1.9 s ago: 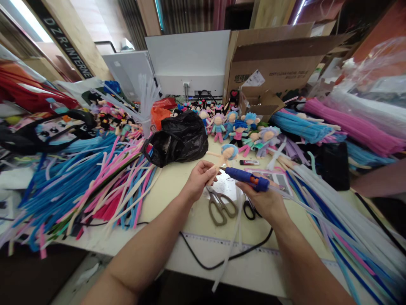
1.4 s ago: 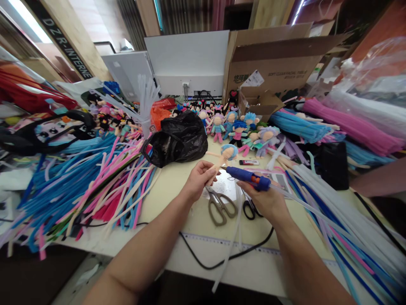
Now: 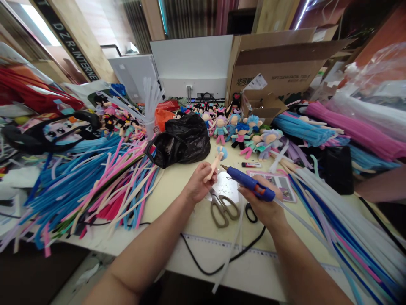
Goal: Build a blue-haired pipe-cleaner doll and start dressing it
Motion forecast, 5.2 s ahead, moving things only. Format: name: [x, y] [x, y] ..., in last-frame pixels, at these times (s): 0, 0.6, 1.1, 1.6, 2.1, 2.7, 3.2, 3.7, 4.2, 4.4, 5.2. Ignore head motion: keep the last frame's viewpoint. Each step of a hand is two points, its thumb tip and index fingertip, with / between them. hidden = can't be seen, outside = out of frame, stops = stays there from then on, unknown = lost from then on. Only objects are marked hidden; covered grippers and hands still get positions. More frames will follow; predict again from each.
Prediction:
blue-haired pipe-cleaner doll: [218, 160] [218, 158] [225, 160] stops
left hand: [213, 167]/[210, 170] [216, 171]/[210, 170] [219, 173]/[213, 172] [219, 174]/[214, 173] [220, 174]/[214, 173] [219, 175]/[214, 173] [220, 175]/[215, 174] [218, 176]/[215, 173] [219, 174]/[214, 173] [220, 172]/[213, 172] [221, 171]/[214, 172]

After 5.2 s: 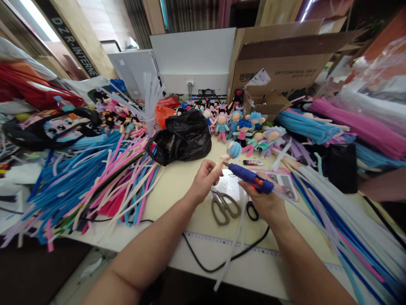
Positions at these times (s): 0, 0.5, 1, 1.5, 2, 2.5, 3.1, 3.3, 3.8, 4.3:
right hand: [240, 180]/[254, 189] [241, 180]/[252, 187] [239, 181]/[252, 189] [240, 181]/[253, 188] [243, 178]/[251, 183] [240, 181]/[252, 188] [245, 177]/[254, 185] [241, 180]/[253, 188] [244, 178]/[254, 186] [246, 177]/[251, 182]

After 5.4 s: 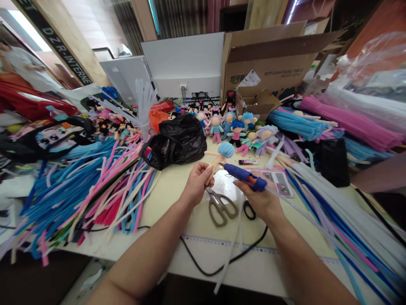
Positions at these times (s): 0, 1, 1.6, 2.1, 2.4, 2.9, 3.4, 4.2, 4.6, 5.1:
blue hot glue gun: [244, 176] [246, 174] [241, 177] [245, 176] [238, 179] [235, 181] [239, 178] [245, 174] stops
left hand: [214, 166]/[209, 170] [219, 174]/[210, 168] [217, 173]/[208, 168] [213, 169]/[206, 169] [211, 168]/[205, 169] [212, 168]/[206, 169] [214, 170]/[207, 170] [217, 171]/[209, 171] stops
right hand: [235, 179]/[247, 186] [238, 177]/[243, 179] [232, 181]/[244, 187] [235, 180]/[244, 186] [230, 183]/[240, 189] [228, 186]/[234, 187] [232, 181]/[241, 188] [236, 178]/[246, 185] [236, 178]/[243, 183] [237, 177]/[243, 181]

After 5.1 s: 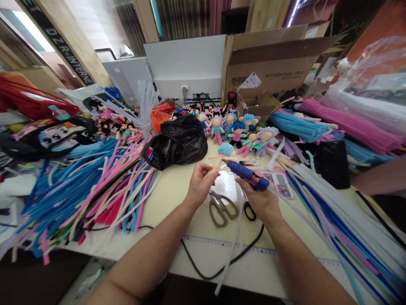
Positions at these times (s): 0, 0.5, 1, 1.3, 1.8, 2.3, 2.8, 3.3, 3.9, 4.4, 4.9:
blue-haired pipe-cleaner doll: [221, 158] [219, 156] [221, 156] [220, 156] [221, 157] [218, 157] [219, 158] [219, 158] [210, 153] [217, 156] [225, 161]
blue hot glue gun: [247, 175] [242, 177] [240, 178] [243, 177] [245, 175] [288, 179] [294, 189] [290, 189] stops
single white pipe cleaner: [235, 239] [235, 239] [235, 239] [235, 239] [235, 239] [235, 239] [235, 239] [234, 233] [246, 216] [235, 215] [235, 215]
left hand: [218, 172]/[210, 172] [214, 168]/[209, 170] [214, 168]/[209, 170] [214, 168]/[209, 170] [214, 168]/[209, 170] [212, 165]/[211, 168] [216, 172]/[209, 170] [215, 172]/[208, 172] [208, 166]/[203, 169] [213, 170]/[208, 172] [216, 176]/[212, 174]
right hand: [238, 177]/[243, 182] [233, 181]/[246, 189] [232, 182]/[243, 188] [235, 180]/[245, 188] [237, 178]/[244, 185] [282, 181]/[280, 184] [289, 200]/[295, 198] [241, 192]/[242, 194] [242, 178]/[243, 171] [232, 172]/[234, 178] [232, 173]/[231, 175]

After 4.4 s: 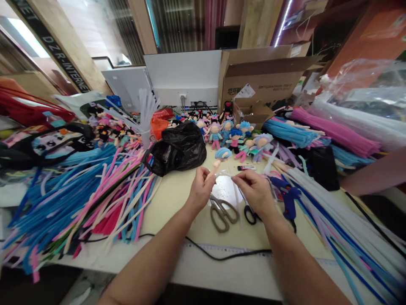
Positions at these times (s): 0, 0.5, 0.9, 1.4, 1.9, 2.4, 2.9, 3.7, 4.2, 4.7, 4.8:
blue-haired pipe-cleaner doll: [218, 162] [226, 166] [228, 168] [230, 168] [232, 168] stops
left hand: [214, 175]/[209, 177] [217, 181]/[213, 179] [219, 183]/[216, 181] [220, 184]/[218, 181] [220, 183]/[217, 179] [223, 185]/[217, 181] [224, 185]/[219, 182] [225, 183]/[221, 181] [228, 184]/[219, 181] stops
right hand: [234, 177]/[235, 182] [233, 178]/[232, 180] [232, 179]/[235, 186] [233, 178]/[236, 186] [232, 177]/[236, 180] [232, 174]/[237, 177] [235, 173]/[240, 177] [239, 170]/[242, 175] stops

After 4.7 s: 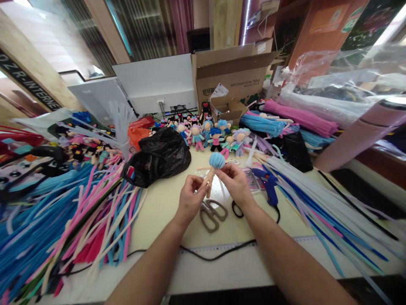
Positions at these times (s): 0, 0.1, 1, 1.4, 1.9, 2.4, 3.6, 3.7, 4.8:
blue-haired pipe-cleaner doll: [213, 170] [213, 170] [208, 170] [190, 165] [203, 164] [221, 193] [208, 184] [208, 178] [213, 169]
left hand: [208, 185]/[201, 185] [208, 185]/[201, 185] [203, 180]/[196, 182] [192, 176]/[184, 175] [197, 177]/[191, 175] [215, 215]/[210, 205] [216, 208]/[215, 204] [217, 200]/[217, 196] [220, 185]/[220, 185]
right hand: [216, 170]/[220, 174] [216, 170]/[220, 174] [212, 177]/[217, 174] [212, 193]/[215, 188] [233, 186]/[229, 185] [232, 189]/[232, 168] unknown

